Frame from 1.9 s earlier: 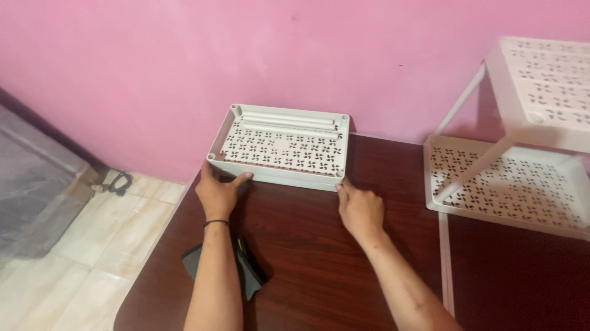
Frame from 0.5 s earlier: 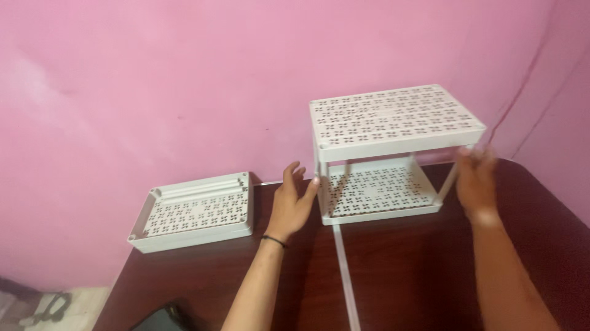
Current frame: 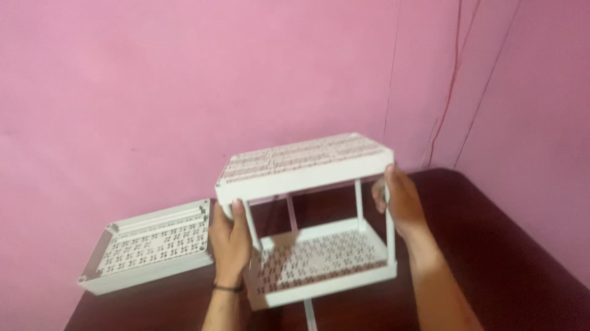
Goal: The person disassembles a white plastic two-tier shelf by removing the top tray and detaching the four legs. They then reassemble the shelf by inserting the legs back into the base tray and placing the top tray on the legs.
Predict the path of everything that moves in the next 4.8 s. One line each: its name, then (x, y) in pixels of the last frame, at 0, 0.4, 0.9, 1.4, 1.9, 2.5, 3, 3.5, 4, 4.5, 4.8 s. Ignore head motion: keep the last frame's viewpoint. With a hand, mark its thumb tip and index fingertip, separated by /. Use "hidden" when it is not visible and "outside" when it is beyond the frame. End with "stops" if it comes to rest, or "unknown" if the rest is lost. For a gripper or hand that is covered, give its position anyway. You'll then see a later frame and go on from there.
white perforated plastic tray: (304, 165) (303, 172) (298, 175) (313, 181) (328, 193) (320, 191) (308, 198) (296, 190) (291, 188) (295, 189) (303, 189)
white perforated plastic tray: (318, 263) (320, 270) (316, 255) (320, 248) (334, 269) (325, 259) (322, 282) (321, 280) (314, 277) (319, 275) (326, 278)
white plastic tube leg: (243, 253) (246, 251) (269, 263) (292, 277) (317, 291) (300, 291) (357, 291) (367, 265) (357, 275) (360, 280) (373, 250)
white plastic tube leg: (390, 221) (388, 229) (385, 228) (394, 224) (398, 199) (392, 203) hidden hidden hidden hidden hidden
white plastic tube leg: (252, 225) (256, 232) (253, 230) (258, 236) (263, 243) (256, 238) (270, 292) (280, 305) (272, 305) (288, 300) (298, 297)
left hand: (237, 201)/(239, 199) (243, 199)/(239, 203) (243, 212)/(238, 205) (253, 225)/(265, 221) (299, 268)/(304, 277) (266, 239)/(226, 209) (264, 249)/(245, 224) (266, 240)/(247, 210) (278, 244)/(238, 208) (283, 244)/(246, 215) (305, 255)/(273, 218)
right hand: (394, 167)/(378, 186) (381, 169)/(373, 188) (391, 179)/(385, 204) (405, 181)/(393, 203) (330, 268)/(369, 191) (286, 265)/(305, 235) (355, 267)/(336, 242) (367, 221)/(344, 230) (354, 229)/(340, 238) (360, 226)/(355, 247) (382, 207)/(369, 217)

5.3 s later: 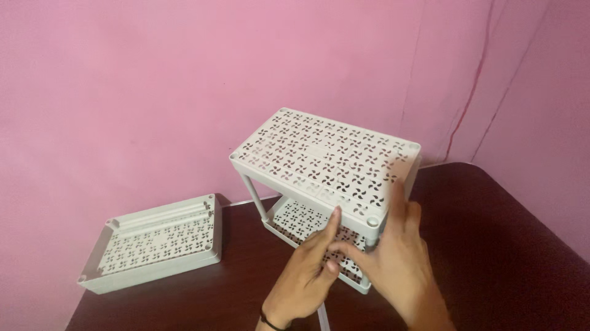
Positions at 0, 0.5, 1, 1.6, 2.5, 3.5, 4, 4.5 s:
white perforated plastic tray: (327, 162) (337, 141) (312, 161) (306, 165) (310, 162) (381, 158) (411, 152) (396, 167)
white perforated plastic tray: (320, 237) (335, 215) (319, 231) (316, 234) (317, 233) (368, 230) (390, 233) (383, 240)
white plastic tube leg: hidden hidden hidden hidden hidden hidden (320, 190) (328, 213)
white plastic tube leg: (254, 198) (266, 201) hidden hidden hidden hidden (365, 256) hidden
white plastic tube leg: (352, 247) (400, 221) (390, 229) (388, 225) (393, 227) (452, 236) (462, 213) (472, 190)
left hand: (336, 261)/(335, 208) (292, 226)/(252, 194) (272, 213)/(218, 185) (267, 217)/(217, 195) (270, 217)/(220, 192) (319, 212)/(286, 180) (329, 234)/(334, 203) (341, 198)/(315, 162)
right hand: (342, 248)/(402, 183) (406, 173)/(418, 166) (412, 191)/(392, 172) (412, 189)/(388, 203) (422, 183)/(403, 211) (486, 170)/(482, 180) (444, 189)/(472, 169) (381, 248)/(392, 214)

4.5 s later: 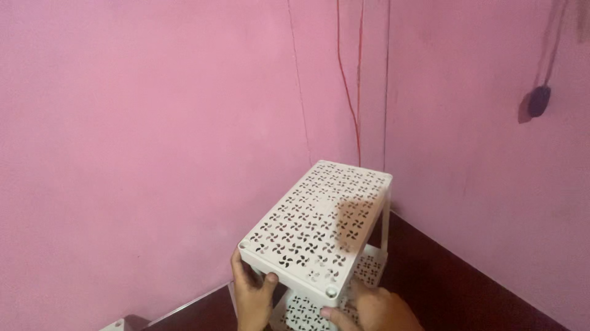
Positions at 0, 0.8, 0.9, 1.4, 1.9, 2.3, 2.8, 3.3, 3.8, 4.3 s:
white perforated plastic tray: (319, 222) (304, 203) (304, 202) (315, 202) (335, 209) (341, 180) (179, 278) (205, 304) (207, 318) (193, 325)
white perforated plastic tray: (327, 296) (340, 294) stops
white plastic tube leg: (269, 285) (293, 324) (293, 323) hidden hidden hidden hidden (280, 321) stops
white plastic tube leg: (385, 223) hidden hidden hidden hidden hidden (368, 199) stops
left hand: (278, 267)/(246, 235) (290, 262)/(254, 239) (290, 262)/(254, 241) (303, 262)/(276, 241) (332, 283)/(309, 254) (346, 309)/(316, 247) outside outside outside outside
right hand: (326, 308)/(328, 268) (364, 243)/(346, 248) (364, 242)/(351, 256) (386, 231)/(369, 248) (400, 242)/(392, 250) (389, 269)/(395, 237) (294, 310)/(277, 315) (254, 322)/(265, 277) outside/(261, 307) (256, 329)/(256, 315)

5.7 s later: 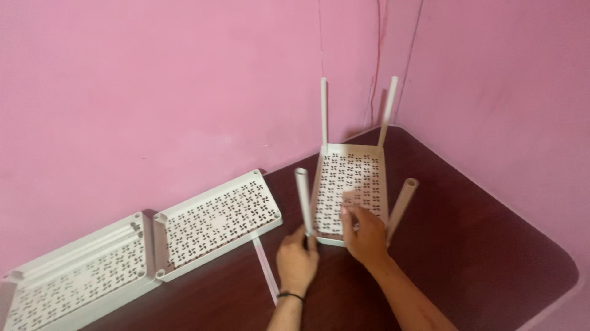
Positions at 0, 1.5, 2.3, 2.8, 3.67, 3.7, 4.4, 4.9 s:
white perforated plastic tray: (350, 193) (335, 201) (352, 190) (361, 193) (374, 198) stops
white plastic tube leg: (324, 111) (324, 113) (370, 108) (391, 111) (423, 118) stops
white plastic tube leg: (305, 201) (273, 201) (282, 162) (291, 151) (305, 147) stops
white plastic tube leg: (401, 208) (359, 228) (322, 208) (314, 207) stops
white plastic tube leg: (388, 112) (387, 122) (425, 135) (440, 146) (469, 167) (469, 168) stops
left hand: (313, 236)/(310, 223) (336, 250)/(328, 232) (335, 240)/(321, 217) (328, 241)/(310, 212) (329, 240)/(314, 217) stops
right hand: (347, 212)/(343, 216) (368, 227)/(355, 249) (322, 216)/(315, 211) (318, 222)/(310, 211) (316, 229)/(314, 213) (316, 230)/(315, 212) (315, 229)/(314, 214) (316, 231)/(313, 217)

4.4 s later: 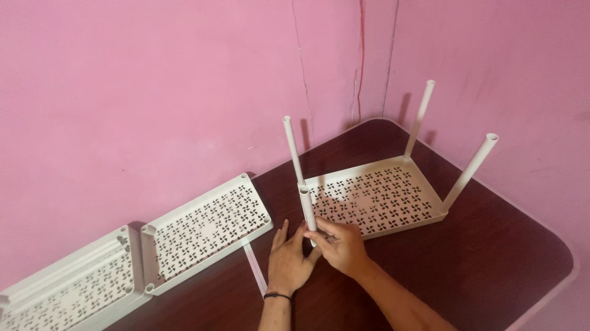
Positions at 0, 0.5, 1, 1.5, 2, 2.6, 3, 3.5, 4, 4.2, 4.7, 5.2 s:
white perforated plastic tray: (371, 201) (369, 202) (369, 201) (369, 201) (368, 200) (364, 203) (364, 203) (346, 200) (341, 192) (333, 198) (327, 197) (327, 198)
white plastic tube leg: (419, 120) (419, 120) (419, 120) (419, 120) (419, 120) (419, 120) (419, 120) (407, 126) (401, 114) (384, 120) stops
white plastic tube leg: (294, 151) (294, 151) (294, 151) (294, 151) (294, 151) (294, 151) (294, 151) (283, 143) (272, 137) (257, 146) stops
white plastic tube leg: (309, 213) (306, 213) (308, 212) (307, 211) (311, 206) (337, 214) (347, 226) (300, 231) stops
white plastic tube leg: (470, 172) (470, 172) (470, 172) (470, 172) (470, 172) (470, 172) (470, 172) (435, 176) (426, 167) (419, 169) (412, 172) (411, 171)
left hand: (323, 244)/(306, 221) (322, 245)/(308, 221) (322, 247)/(309, 224) (323, 247)/(310, 224) (322, 243)/(311, 223) (321, 249)/(302, 219) (324, 251)/(312, 227) (320, 239)/(317, 217) (353, 230)/(335, 201) (362, 232)/(356, 214) (346, 224)/(347, 215) (346, 224)/(347, 215)
right hand: (306, 234)/(306, 218) (308, 236)/(305, 221) (310, 236)/(306, 224) (310, 237)/(310, 219) (309, 228)/(309, 216) (367, 214)/(358, 205) (375, 204)/(372, 202) (425, 180)/(422, 172) (418, 176)/(414, 167) (408, 181)/(407, 168) (401, 188)/(399, 173) (398, 193)/(400, 178)

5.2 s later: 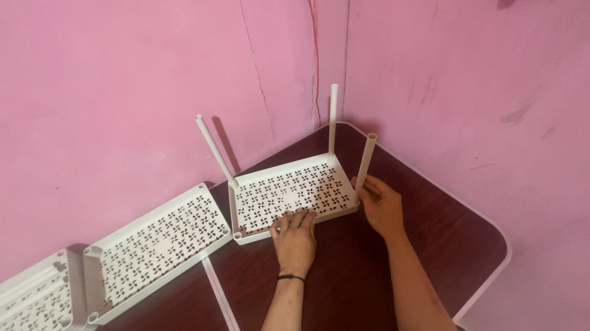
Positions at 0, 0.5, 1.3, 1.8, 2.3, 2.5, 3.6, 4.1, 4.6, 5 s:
white plastic tube leg: (333, 120) (333, 120) (333, 120) (333, 120) (333, 120) (333, 120) (349, 194) (343, 187) (329, 171) (319, 167)
white plastic tube leg: (216, 150) (216, 150) (216, 150) (216, 150) (216, 150) (216, 150) (295, 108) (290, 105) stops
white plastic tube leg: (365, 165) (364, 164) (366, 162) (311, 184) (303, 214) (305, 210) (269, 197) (262, 192) stops
left hand: (312, 221)/(312, 213) (312, 220)/(312, 212) (312, 221)/(312, 214) (312, 223)/(274, 205) (276, 217)/(250, 212) (298, 230)/(270, 212) (296, 221)/(269, 200) (297, 219)/(277, 208) (317, 247)/(291, 222) (314, 247)/(287, 224)
right hand: (357, 188)/(358, 174) (353, 189)/(355, 177) (352, 191)/(359, 183) (342, 195)/(335, 182) (332, 206)/(332, 193) (334, 201)/(340, 197) (329, 231)/(333, 213) (329, 223)/(341, 210) (326, 202)/(341, 204) (324, 198)/(334, 196)

